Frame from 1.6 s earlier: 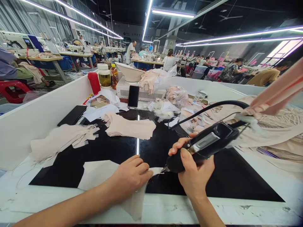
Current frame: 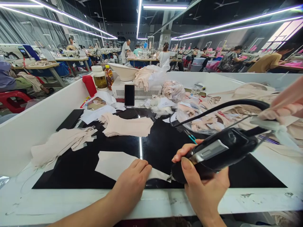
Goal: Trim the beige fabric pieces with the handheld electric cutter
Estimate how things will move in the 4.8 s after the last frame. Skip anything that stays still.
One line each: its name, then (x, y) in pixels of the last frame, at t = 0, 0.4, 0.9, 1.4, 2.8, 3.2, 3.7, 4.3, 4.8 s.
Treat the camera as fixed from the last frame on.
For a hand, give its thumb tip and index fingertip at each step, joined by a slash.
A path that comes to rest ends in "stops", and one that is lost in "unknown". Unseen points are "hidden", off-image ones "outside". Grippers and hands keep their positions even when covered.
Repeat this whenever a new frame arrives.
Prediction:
black handheld electric cutter: (213, 153) (215, 154) (216, 158) (223, 156) (216, 157) (215, 152) (196, 144) (183, 139) (175, 136)
left hand: (142, 173)/(151, 173) (141, 177)/(150, 176) (160, 198)/(160, 175) (160, 200)/(160, 177) (156, 201)/(158, 177) (158, 203)/(158, 178) (158, 203)/(158, 178) (158, 204)/(157, 179) (157, 200)/(157, 179)
right hand: (180, 154)/(197, 148) (179, 155)/(197, 147) (179, 157)/(198, 148) (184, 154)/(201, 145) (178, 157)/(197, 147) (179, 151)/(195, 141) (167, 148)/(180, 138) (160, 144)/(171, 135) (154, 142)/(164, 135)

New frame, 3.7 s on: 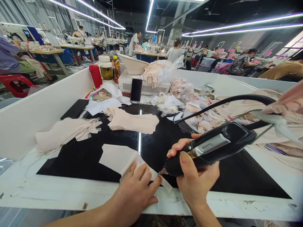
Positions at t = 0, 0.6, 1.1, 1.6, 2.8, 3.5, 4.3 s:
black handheld electric cutter: (211, 148) (197, 140) (188, 136) (193, 140) (186, 136) (192, 138) (189, 138)
left hand: (157, 199)/(160, 176) (157, 200)/(159, 177) (158, 196)/(159, 177) (149, 180)/(150, 168) (149, 188)/(148, 171) (150, 188)/(149, 170) (148, 187)/(148, 170)
right hand: (178, 148)/(192, 139) (170, 143)/(182, 135) (164, 140)/(176, 134) (164, 144)/(178, 134) (161, 140)/(174, 130) (166, 141)/(179, 130) (165, 141)/(178, 131)

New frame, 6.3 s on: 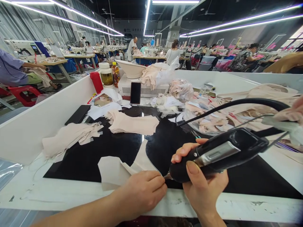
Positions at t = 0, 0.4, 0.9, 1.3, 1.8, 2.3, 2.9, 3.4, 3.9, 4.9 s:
black handheld electric cutter: (219, 153) (218, 153) (218, 153) (217, 153) (207, 145) (196, 140) (203, 149) (205, 150) (196, 143) (177, 141)
left hand: (163, 189)/(163, 188) (156, 183)/(161, 176) (157, 186)/(159, 176) (155, 186)/(158, 177) (153, 191)/(159, 177) (151, 187)/(158, 176) (158, 189)/(157, 175) (150, 182)/(153, 173) (151, 183)/(155, 174) unknown
right hand: (186, 158)/(197, 144) (185, 157)/(197, 143) (185, 157)/(197, 143) (186, 156)/(196, 142) (177, 149)/(189, 137) (170, 143)/(183, 132) (174, 151)/(186, 141) (172, 153)/(187, 142) (169, 145)/(182, 134) (157, 146)/(172, 144)

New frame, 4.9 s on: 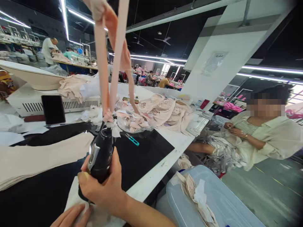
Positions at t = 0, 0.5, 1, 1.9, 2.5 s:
black handheld electric cutter: (100, 158) (111, 158) (107, 159) (111, 153) (104, 150)
right hand: (75, 178)/(95, 164) (66, 179)/(95, 163) (85, 177)/(104, 161) (94, 166)/(106, 150) (88, 163)/(101, 145)

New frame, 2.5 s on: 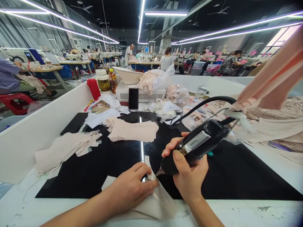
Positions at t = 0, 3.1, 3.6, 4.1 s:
black handheld electric cutter: (196, 144) (191, 123) stops
pale beige fabric piece: (144, 201) hidden hidden (143, 178)
right hand: (171, 149)/(183, 137) (155, 171)/(158, 165) (164, 171)/(164, 165) (176, 169)/(170, 166)

